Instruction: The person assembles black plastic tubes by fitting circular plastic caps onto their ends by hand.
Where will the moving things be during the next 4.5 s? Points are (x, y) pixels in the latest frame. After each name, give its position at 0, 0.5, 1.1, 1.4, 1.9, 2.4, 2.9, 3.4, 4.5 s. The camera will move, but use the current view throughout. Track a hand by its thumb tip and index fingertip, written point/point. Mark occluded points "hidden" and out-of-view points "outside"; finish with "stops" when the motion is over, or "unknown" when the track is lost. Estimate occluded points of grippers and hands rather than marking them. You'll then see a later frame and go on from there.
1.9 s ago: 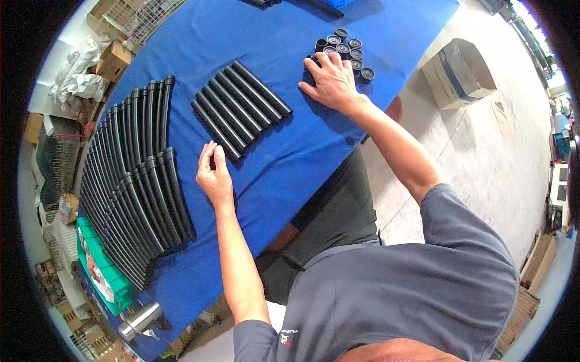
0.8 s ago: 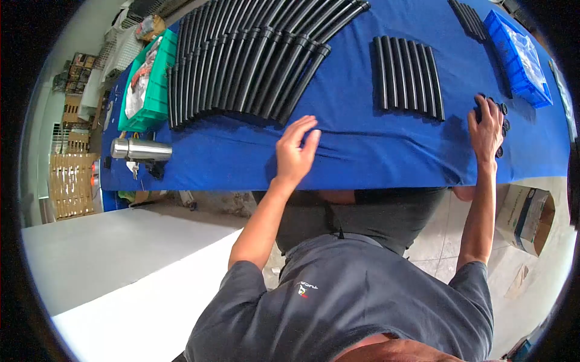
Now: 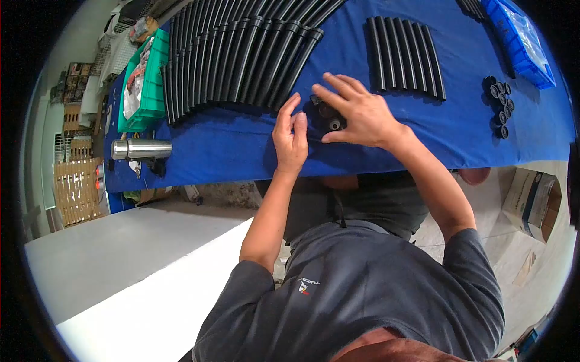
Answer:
bunch of black plastic caps: (324, 109) (337, 111) (337, 111) (337, 111) (337, 111) (337, 111) (337, 111) (344, 109) (326, 114)
pair of black plastic caps: (502, 131) (502, 131) (502, 131) (502, 131) (503, 119) (388, 102) (360, 86) (351, 89) hidden
left hand: (302, 113)/(300, 99) (313, 94)/(312, 80) (361, 122)/(353, 91) (362, 123)/(353, 93) (300, 95)/(307, 80) (315, 97)/(306, 74) (351, 141)/(311, 81) (360, 127)/(334, 78) (340, 123)/(338, 88)
right hand: (327, 135)/(320, 86) (361, 127)/(364, 99) (414, 143)/(422, 125) (495, 129)/(513, 125) (498, 123)/(504, 110) (387, 112)/(386, 90) (359, 93)/(357, 74) (352, 96)/(349, 79) (347, 109)/(343, 92)

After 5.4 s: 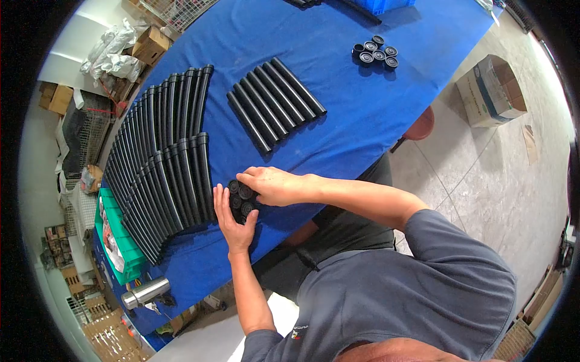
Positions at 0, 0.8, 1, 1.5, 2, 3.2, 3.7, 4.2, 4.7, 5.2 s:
black plastic tube: (248, 122) (248, 122) (248, 122) (241, 116) (241, 117) (212, 244) stops
left hand: (260, 209)/(226, 188) (241, 209)/(218, 194) (226, 212)/(209, 202) (254, 129)/(238, 118) (248, 120)/(219, 111) (205, 252)/(206, 238) (206, 252)/(206, 238) (206, 249)/(206, 237) stops
right hand: (260, 196)/(241, 177) (307, 171)/(302, 160) (315, 157)/(312, 148) (328, 142)/(327, 135) (329, 140)/(328, 135) (241, 191)/(240, 173) (254, 197)/(244, 180) (256, 186)/(248, 171) (305, 233)/(301, 228) (292, 208)/(287, 202)

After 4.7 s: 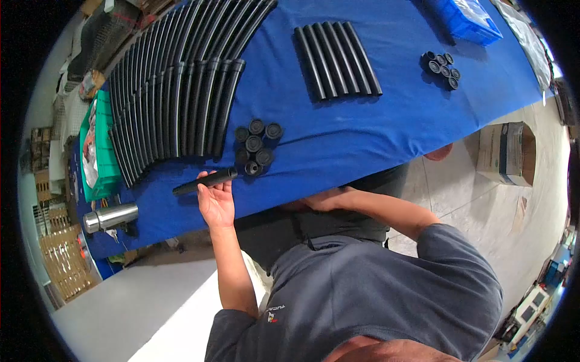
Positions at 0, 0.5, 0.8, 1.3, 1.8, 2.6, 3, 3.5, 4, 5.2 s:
black plastic tube: (206, 181) (205, 181) (204, 181) (204, 180) (203, 182) (205, 179) (205, 179) (207, 179) (207, 184) (243, 161)
round black plastic cap: (253, 168) (253, 168) (253, 168) (253, 168) (253, 168) (253, 168) (253, 168) (253, 168) (253, 168) (274, 155)
bunch of black plastic caps: (254, 144) (254, 144) (254, 144) (254, 144) (254, 144) (254, 144) (254, 144) (254, 144) (254, 144) (274, 136)
row of black plastic tubes: (338, 60) (338, 60) (338, 60) (338, 60) (338, 60) (338, 60) (341, 52) (352, 50) (351, 59) (351, 59)
red plastic stool: (295, 205) (297, 204) (323, 198) (321, 194) (308, 205) (382, 187) (382, 187) hidden hidden hidden
left hand: (198, 188)/(202, 173) (197, 184)/(204, 169) (198, 184)/(204, 170) (196, 184)/(204, 171) (196, 184)/(203, 171) (194, 184)/(200, 170) (195, 185)/(202, 170) (198, 185)/(203, 171) (203, 188)/(208, 177) (258, 170)/(256, 162)
right hand: (306, 203)/(302, 196) (301, 173)/(297, 165) (313, 173)/(309, 164) (341, 153)/(336, 142) (304, 200)/(301, 188) (310, 107)/(305, 84) (317, 88)/(313, 70) (327, 85)/(322, 66) (316, 88)/(308, 58) (285, 156)/(262, 132)

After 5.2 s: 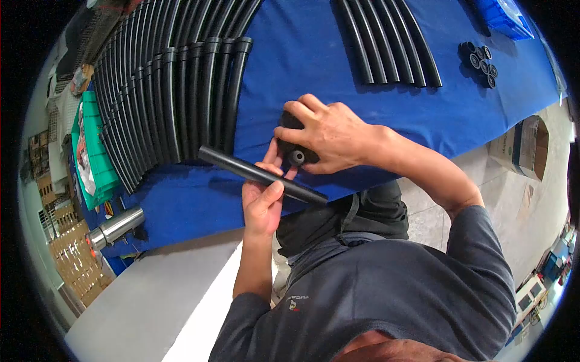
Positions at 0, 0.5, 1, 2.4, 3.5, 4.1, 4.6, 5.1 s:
black plastic tube: (263, 176) (306, 153) (302, 152) (302, 153) (294, 184) (290, 186) (291, 187) (260, 197)
round black plastic cap: (296, 157) (349, 143) stops
bunch of black plastic caps: (295, 134) (352, 118) (362, 120) stops
left hand: (282, 183)/(278, 172) (329, 166)/(327, 152) (321, 160)/(318, 144) (318, 160)/(318, 144) (279, 195)/(272, 176) (284, 201)/(277, 183) (287, 206)/(280, 180) (244, 206)/(241, 180)
right hand: (310, 159)/(282, 130) (355, 153)/(332, 106) (364, 160)/(343, 98) (370, 163)/(387, 140) (301, 201)/(301, 174) (303, 197)/(295, 180) (306, 199)/(298, 179) (303, 227)/(285, 180)

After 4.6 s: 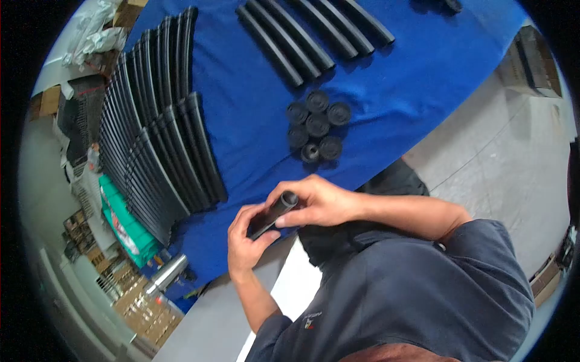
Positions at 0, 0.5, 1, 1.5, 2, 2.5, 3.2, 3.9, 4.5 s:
black plastic tube: (271, 214) (242, 233) (268, 224) (269, 219) (266, 223) (243, 217) (232, 243) (253, 233) (260, 228)
round black plastic cap: (311, 153) (311, 153) (311, 153) (311, 153) (311, 153) (311, 153) (246, 187) (258, 173) (258, 173)
left hand: (278, 230)/(265, 208) (231, 245)/(225, 223) (255, 237)/(252, 219) (253, 232)/(261, 207) (260, 235)/(260, 209) (251, 226)/(243, 206) (236, 250)/(229, 232) (244, 246)/(256, 215) (254, 243)/(256, 216)
right hand: (280, 225)/(269, 208) (287, 250)/(259, 213) (287, 229)/(263, 217) (283, 228)/(266, 206) (285, 230)/(273, 211) (322, 175)/(312, 162) (263, 201)/(260, 192) (289, 234)/(258, 221) (288, 237)/(261, 200)

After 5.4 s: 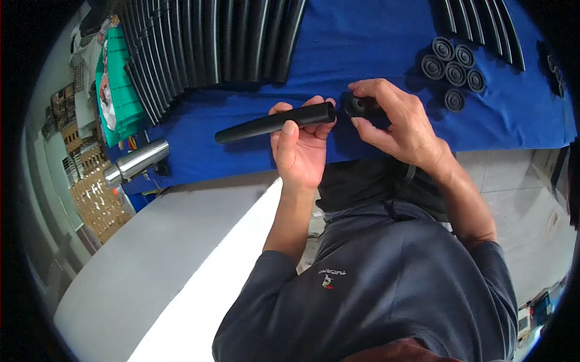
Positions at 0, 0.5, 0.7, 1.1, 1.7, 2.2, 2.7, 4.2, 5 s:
black plastic tube: (276, 121) (278, 120) (278, 121) (278, 121) (276, 120) (277, 118) (277, 114) (304, 122) (306, 117)
round black plastic cap: (356, 106) (361, 108) (361, 109) (361, 111) (364, 109) (364, 110) (362, 110) (383, 118) (381, 118)
left hand: (287, 123)/(285, 104) (313, 117)/(300, 97) (315, 119)/(301, 98) (315, 121)/(303, 100) (318, 116)/(308, 102) (323, 113)/(319, 103) (326, 111)/(325, 105) (299, 132)/(297, 102) (306, 124)/(301, 101)
right hand: (358, 121)/(359, 95) (357, 123)/(348, 90) (357, 124)/(349, 93) (357, 125)/(349, 95) (357, 126)/(348, 95) (358, 126)/(350, 96) (357, 127)/(349, 97) (367, 136)/(368, 107) (369, 132)/(370, 100)

